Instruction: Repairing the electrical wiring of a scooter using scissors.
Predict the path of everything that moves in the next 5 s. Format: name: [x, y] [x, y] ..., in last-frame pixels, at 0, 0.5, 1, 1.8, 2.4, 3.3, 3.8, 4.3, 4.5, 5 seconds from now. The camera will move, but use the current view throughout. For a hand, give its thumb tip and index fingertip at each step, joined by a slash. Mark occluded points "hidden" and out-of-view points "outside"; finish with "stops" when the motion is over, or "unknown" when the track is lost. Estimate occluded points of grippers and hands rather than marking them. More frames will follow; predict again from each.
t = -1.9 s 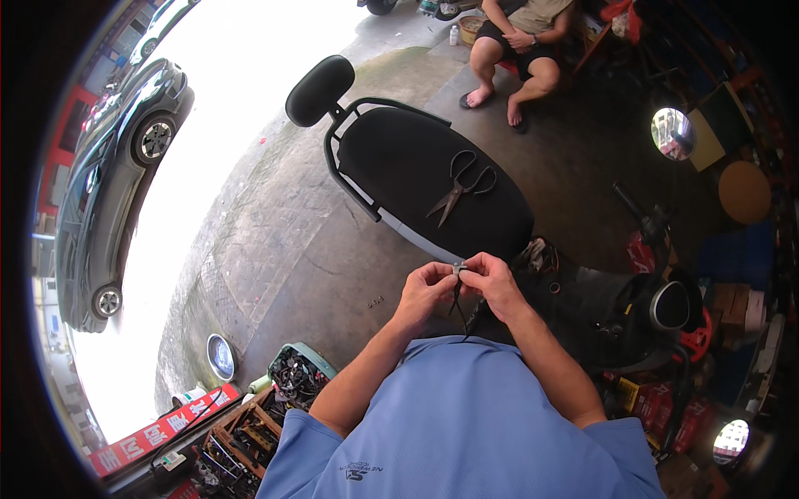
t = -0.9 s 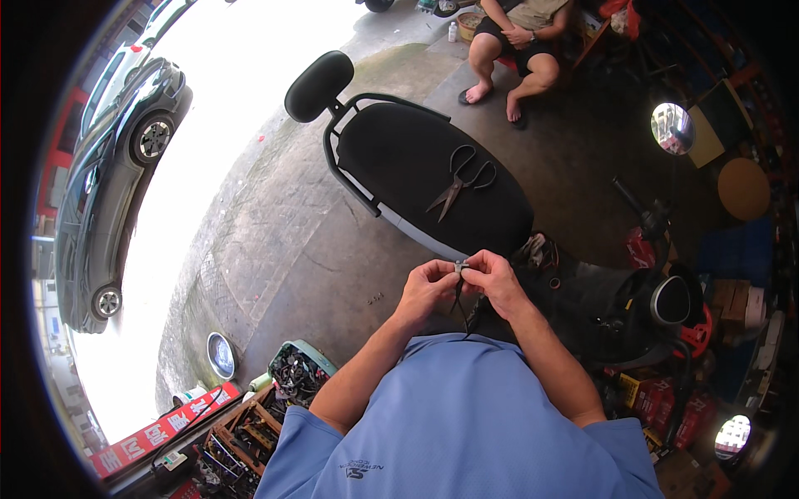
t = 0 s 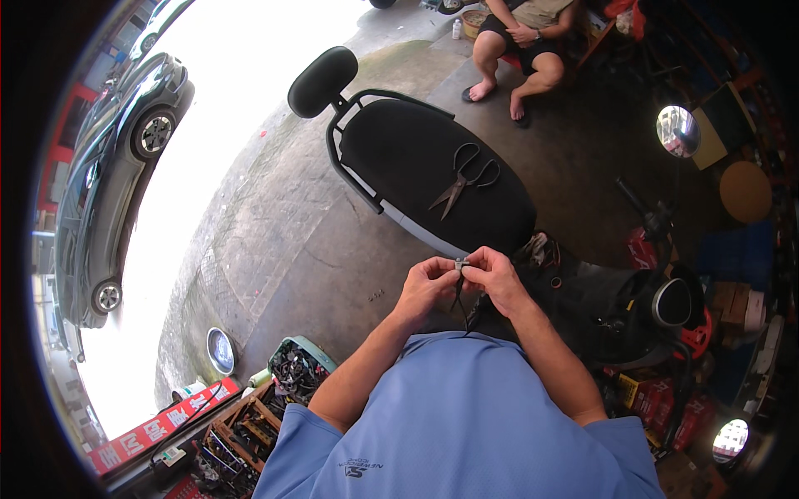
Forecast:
black wire with white connector: [457, 283] [457, 284] [457, 285] [460, 285] [467, 277] [470, 272] [469, 274] [470, 277] stops
dark cable with small plug: [464, 264] [465, 264] [465, 265] [468, 267] [486, 263] [492, 264] [491, 268] stops
left hand: [458, 271]/[459, 270] [458, 271]/[459, 271] [458, 272]/[459, 271] [459, 272]/[461, 271] [468, 274]/[466, 267] [466, 276]/[464, 269] [466, 276]/[464, 272] [466, 277]/[464, 275] [464, 278]/[464, 276] [473, 283]/[470, 275]
right hand: [466, 268]/[467, 264] [466, 267]/[467, 263] [466, 269]/[467, 264] [472, 267]/[471, 264] [484, 259]/[481, 256] [483, 262]/[481, 264] [480, 273]/[479, 267] [478, 276]/[478, 270] [477, 276]/[477, 271] [488, 269]/[484, 269]

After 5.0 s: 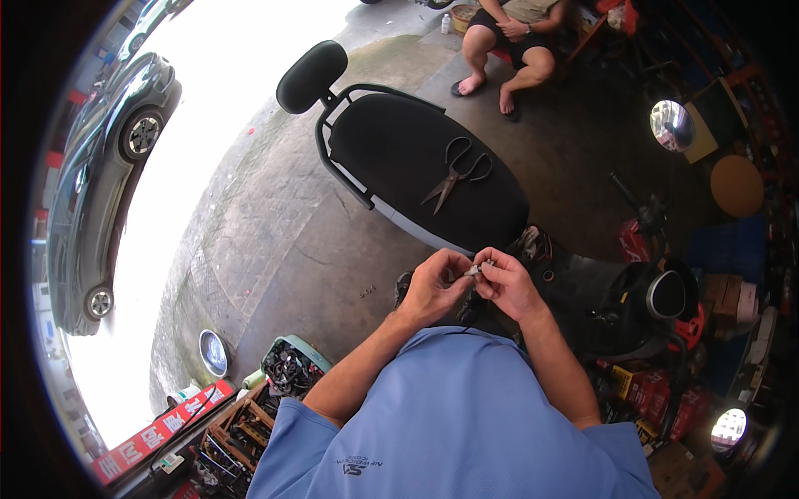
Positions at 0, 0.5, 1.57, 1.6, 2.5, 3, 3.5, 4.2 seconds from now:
large black-handled scissors: [453, 176] [453, 176] [453, 176] [453, 176] [453, 176] [453, 176] [453, 176] [468, 185]
black wire with white connector: [471, 273] [470, 274] [460, 258] [462, 259] [468, 275] [479, 282] [462, 297] [390, 297]
dark cable with small plug: [486, 266] [481, 270] [498, 267] [501, 270] [523, 294] hidden hidden hidden
left hand: [469, 279]/[465, 270] [467, 275]/[465, 270] [464, 261]/[472, 251] [464, 262]/[473, 254] [470, 263]/[460, 257] [477, 271]/[466, 266] [460, 296]/[458, 294] [393, 299]/[395, 299]
right hand: [484, 265]/[479, 265] [485, 265]/[479, 264] [499, 264]/[491, 262] [503, 268]/[496, 266] [521, 297]/[523, 295] [507, 288]/[497, 298] [478, 275]/[477, 279] [492, 178]/[482, 165]

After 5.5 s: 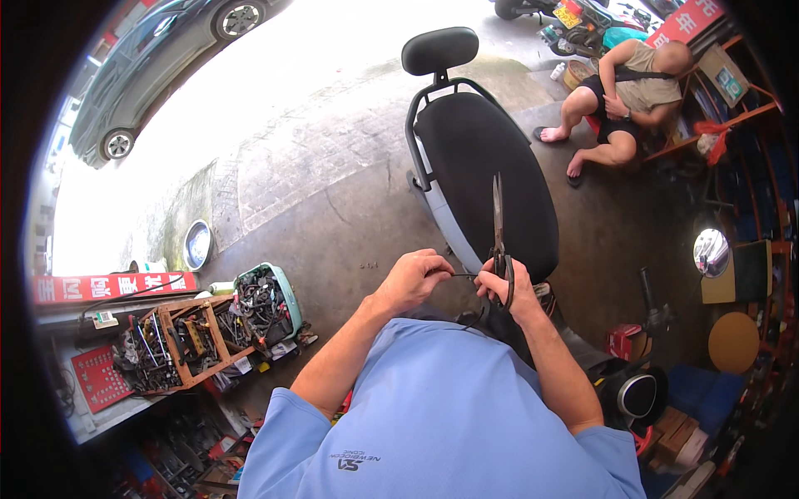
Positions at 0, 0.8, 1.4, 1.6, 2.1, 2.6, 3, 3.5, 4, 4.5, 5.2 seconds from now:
large black-handled scissors: [499, 247] [489, 233] [464, 270] [464, 269] [469, 266] stops
black wire with white connector: [457, 274] [440, 245] [402, 234] stops
left hand: [446, 276]/[450, 271] [433, 249]/[435, 246] [418, 237]/[422, 237] [418, 238]/[423, 237] [419, 241]/[424, 239] [421, 241]/[426, 241] [422, 243]/[428, 242] [422, 247]/[427, 244] [421, 247]/[427, 244] stops
right hand: [482, 278]/[486, 275] [467, 256]/[476, 254] [479, 297]/[489, 280] [488, 299]/[497, 281] [501, 292]/[508, 277] [505, 293]/[509, 276] [507, 293]/[510, 277] [505, 294]/[510, 279] [508, 291]/[508, 279] stops

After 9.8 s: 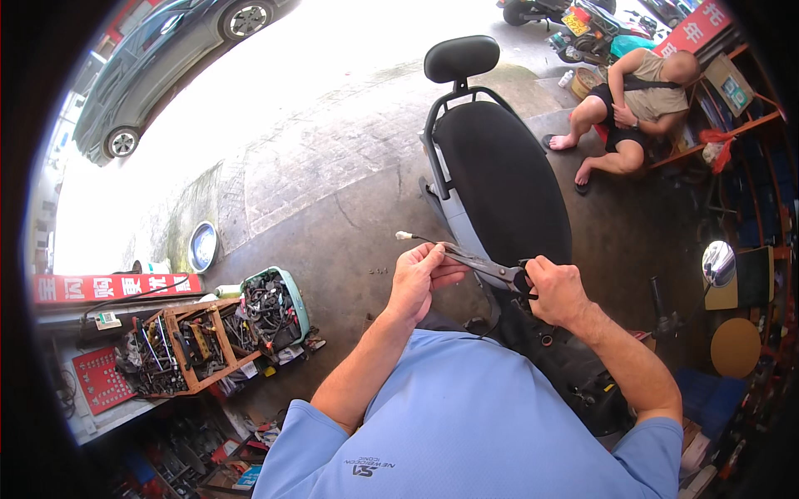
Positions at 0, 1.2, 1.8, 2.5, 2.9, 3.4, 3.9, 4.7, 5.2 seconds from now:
large black-handled scissors: [502, 272] [492, 257] [542, 238] [541, 226] hidden hidden hidden [546, 236] [546, 236]
black wire with white connector: [432, 242] [414, 244] [413, 245] [434, 253] [450, 253] [481, 269] [478, 263] [487, 276] [486, 280]
left hand: [440, 244]/[452, 251] [417, 244]/[430, 246] [432, 251]/[430, 247] [459, 256]/[455, 255] [477, 258]/[469, 254] [480, 269]/[478, 258] [476, 266]/[475, 267] [484, 274]/[482, 281] [482, 278]/[484, 283]
right hand: [537, 291]/[537, 282] [504, 285]/[510, 276] [533, 257]/[550, 253] [535, 249]/[546, 248] [489, 251]/[488, 259] [502, 261]/[505, 268] [486, 261]/[486, 261] [496, 279]/[492, 277] [495, 283]/[493, 281]

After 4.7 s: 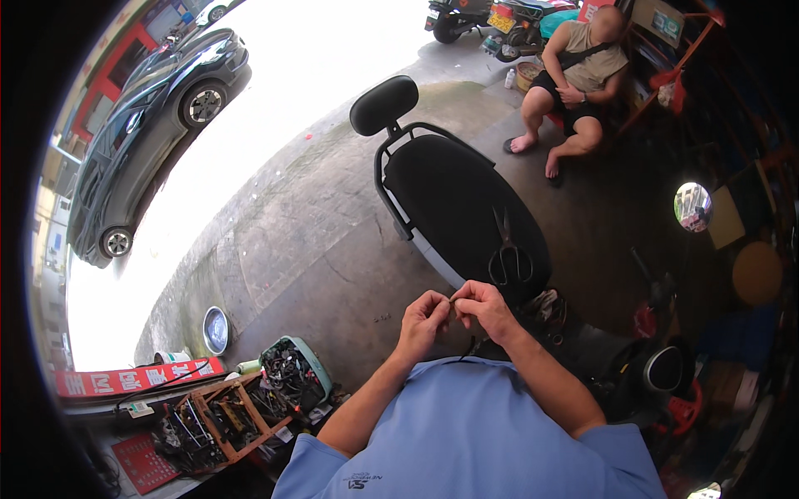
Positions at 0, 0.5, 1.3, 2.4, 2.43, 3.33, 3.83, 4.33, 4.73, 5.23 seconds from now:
left hand: [447, 302]/[448, 308] [447, 305]/[451, 310] [441, 302]/[438, 302] [444, 295]/[448, 295] [443, 295]/[446, 296] [438, 298]/[436, 298] stops
right hand: [459, 304]/[456, 302] [460, 307]/[457, 306] [458, 306]/[458, 306] [451, 298]/[454, 298] [449, 299]/[452, 299] [448, 299]/[448, 303] [444, 298]/[442, 311] [444, 301]/[445, 316] [444, 296]/[443, 307] [441, 300]/[443, 304]

